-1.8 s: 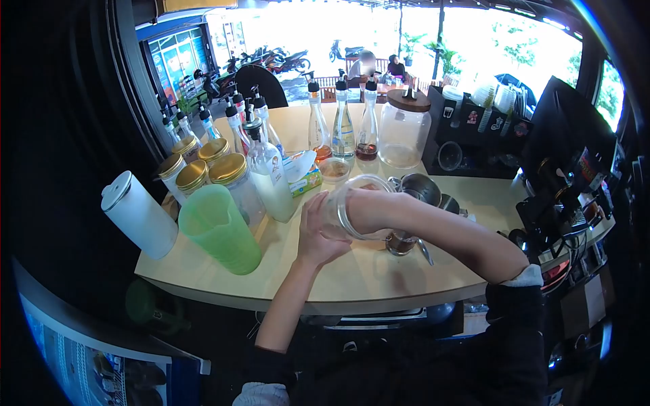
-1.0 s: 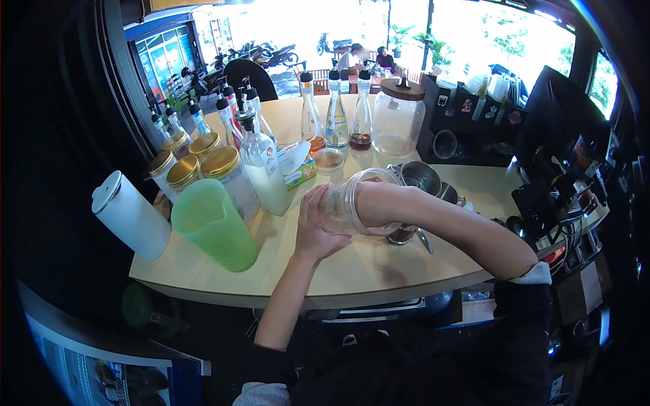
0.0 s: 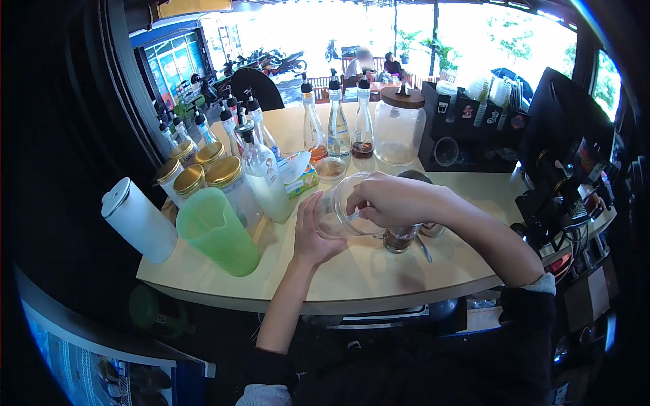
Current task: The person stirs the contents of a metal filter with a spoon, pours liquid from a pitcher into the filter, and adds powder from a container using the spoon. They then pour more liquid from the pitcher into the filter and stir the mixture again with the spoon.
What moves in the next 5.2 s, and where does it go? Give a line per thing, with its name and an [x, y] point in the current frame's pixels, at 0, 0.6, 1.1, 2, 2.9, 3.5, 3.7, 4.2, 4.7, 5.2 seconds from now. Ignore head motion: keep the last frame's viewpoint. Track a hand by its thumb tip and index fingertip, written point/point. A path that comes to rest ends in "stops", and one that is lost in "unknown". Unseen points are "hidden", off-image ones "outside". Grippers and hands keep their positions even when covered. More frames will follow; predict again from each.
clear plastic powder container: [343, 206] [341, 202] [337, 195] hidden [343, 203] [328, 192] stops
white plastic spoon: hidden [363, 191] [434, 168] [439, 192] [345, 200] [333, 206] hidden hidden hidden hidden
small steel pitcher: [432, 227] [432, 227] [432, 227] [432, 227] [432, 227] [432, 227] [432, 227] [436, 213] [459, 184] [460, 168]
right hand: [364, 209]/[354, 209] [392, 186]/[382, 182] [457, 173]/[451, 168] [462, 199]/[456, 194] [373, 194]/[368, 192] [435, 167]/[431, 157] [463, 188]/[461, 180] [456, 204]/[455, 212] [480, 167]/[481, 175] [468, 148]/[478, 155]

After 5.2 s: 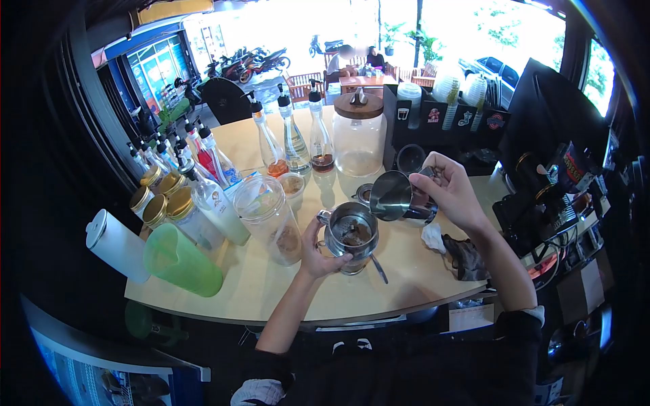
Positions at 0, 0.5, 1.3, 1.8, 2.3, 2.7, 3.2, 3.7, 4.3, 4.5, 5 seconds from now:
small steel pitcher: [401, 198] [381, 198] [380, 198] [370, 193] [371, 190] [377, 191] [368, 191] [367, 195] [374, 186] [386, 192] [388, 213]
left hand: [351, 254]/[330, 209] [351, 254]/[339, 214] [352, 253]/[339, 214] [353, 253]/[340, 214] [353, 253]/[340, 214] [353, 254]/[340, 214] [354, 254]/[341, 215] [353, 254]/[339, 213] [351, 254]/[339, 213] [337, 249]/[328, 209] [336, 248]/[326, 210]
right hand: [411, 174]/[425, 180] [396, 170]/[414, 177] [401, 170]/[420, 175] [394, 164]/[413, 170] [395, 162]/[413, 167] [398, 164]/[415, 168] [392, 163]/[409, 167] [391, 167]/[413, 170] [397, 159]/[411, 165] [409, 164]/[419, 172] [403, 194]/[410, 204]

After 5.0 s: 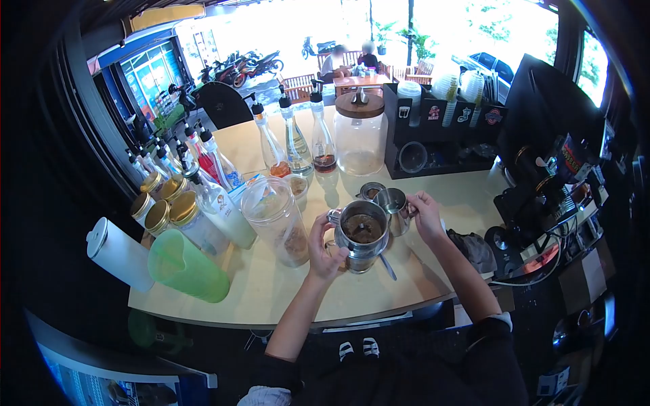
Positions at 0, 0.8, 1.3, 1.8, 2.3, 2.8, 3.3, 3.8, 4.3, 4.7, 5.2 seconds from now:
metal coffee filter: [362, 227] [362, 227] [362, 227] [362, 224] [359, 226] [359, 223] [369, 218] [361, 214] [368, 217] stops
metal spoon: [388, 266] [386, 255] [401, 248] [395, 227] [428, 236] [425, 257] [437, 241] [423, 215] [421, 202] [428, 197] [445, 217]
left hand: [347, 247]/[334, 210] [352, 247]/[325, 208] [372, 253]/[329, 204] [379, 245]/[347, 203] [378, 244]/[349, 208] [367, 247]/[352, 197] [372, 243]/[371, 192] [364, 240]/[360, 190] [368, 239]/[373, 191] stops
right hand: [408, 191]/[415, 201] [388, 259]/[393, 255] [427, 240]/[422, 231] [408, 228]/[404, 222] [398, 233]/[394, 223] [408, 252]/[399, 238] [418, 233]/[410, 225] [412, 197]/[398, 204] [406, 192]/[395, 197] [409, 188]/[400, 194] [414, 206]/[406, 208]

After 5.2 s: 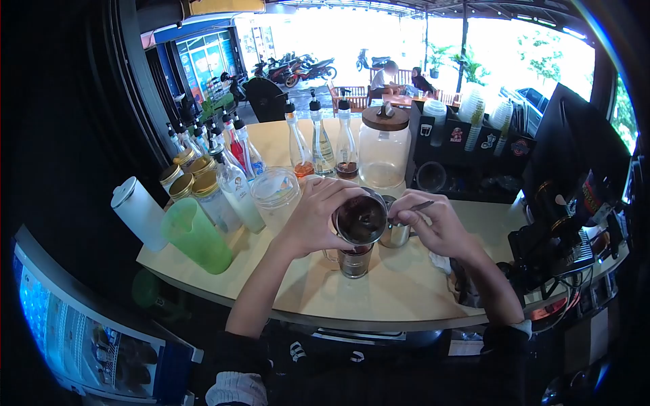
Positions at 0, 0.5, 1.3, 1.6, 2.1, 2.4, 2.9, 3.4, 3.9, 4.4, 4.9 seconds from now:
metal spoon: [398, 213] [394, 212] [370, 213] [381, 198] [394, 193] [387, 194] [385, 202] [385, 204] [390, 206] [395, 206] [395, 205]
left hand: [356, 241]/[366, 192] [356, 242]/[368, 195] [358, 243]/[369, 196] [356, 241]/[363, 193] [357, 242]/[366, 195] [350, 243]/[367, 195] [353, 247]/[361, 192] [370, 237]/[348, 190] [369, 237]/[340, 188] [366, 243]/[358, 192] [364, 245]/[358, 194]
right hand: [398, 212]/[391, 214] [396, 208]/[390, 211] [370, 218]/[367, 212] [372, 204]/[376, 205] [391, 187]/[387, 199] [386, 184]/[380, 194] [384, 193]/[378, 205] [384, 194]/[378, 206] [388, 201]/[382, 205] [392, 199]/[387, 205] [395, 198]/[390, 207]

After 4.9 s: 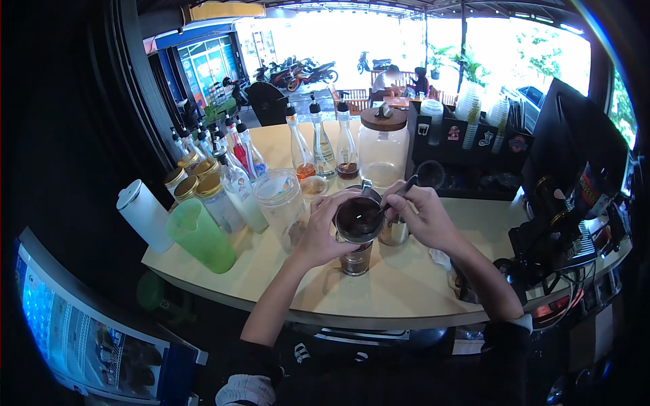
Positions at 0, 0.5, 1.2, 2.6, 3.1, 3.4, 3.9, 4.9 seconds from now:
metal spoon: [391, 200] [389, 208] [386, 203] [379, 200] [381, 191] [380, 197] [376, 202] [384, 197]
left hand: [362, 241]/[356, 191] [362, 242]/[355, 191] [352, 249]/[358, 195] [356, 245]/[361, 192] [355, 244]/[357, 191] [357, 241]/[347, 189] [360, 241]/[338, 194] [359, 239]/[349, 191]
right hand: [390, 193]/[386, 203] [385, 204]/[380, 206] [385, 197]/[378, 203] [380, 194]/[373, 196] [378, 188]/[377, 196] [379, 200]/[376, 207] [374, 201]/[372, 204] [379, 198]/[376, 199]

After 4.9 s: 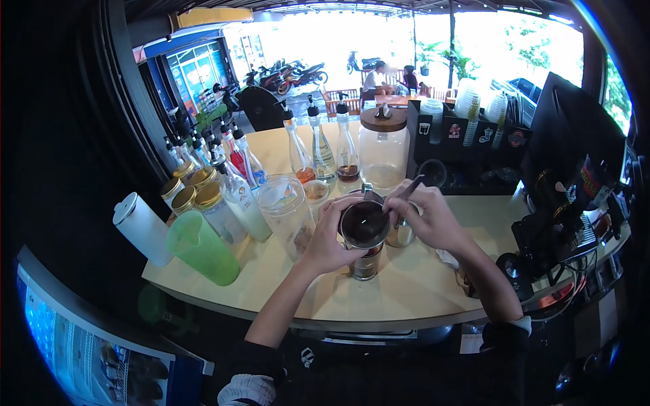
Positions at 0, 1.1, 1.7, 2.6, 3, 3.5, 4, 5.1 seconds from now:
small steel pitcher: [399, 233] [399, 233] [399, 233] [405, 224] [417, 218] [407, 194] [397, 195] [387, 188]
metal spoon: [396, 202] [403, 220] [386, 214] [332, 202] [329, 202] [330, 202] [332, 200] [327, 203]
left hand: [370, 245]/[359, 197] [376, 249]/[358, 199] [367, 242]/[344, 189] [336, 197]/[337, 190] [333, 198]/[332, 191] [334, 196]/[333, 189] [335, 195]/[334, 189] [328, 200]/[328, 189]
right hand: [391, 203]/[387, 204] [402, 215]/[400, 216] [381, 217]/[384, 211] [420, 222]/[419, 226] [436, 201]/[436, 207] [419, 171]/[428, 177] [404, 173]/[414, 175] [392, 169]/[409, 169]

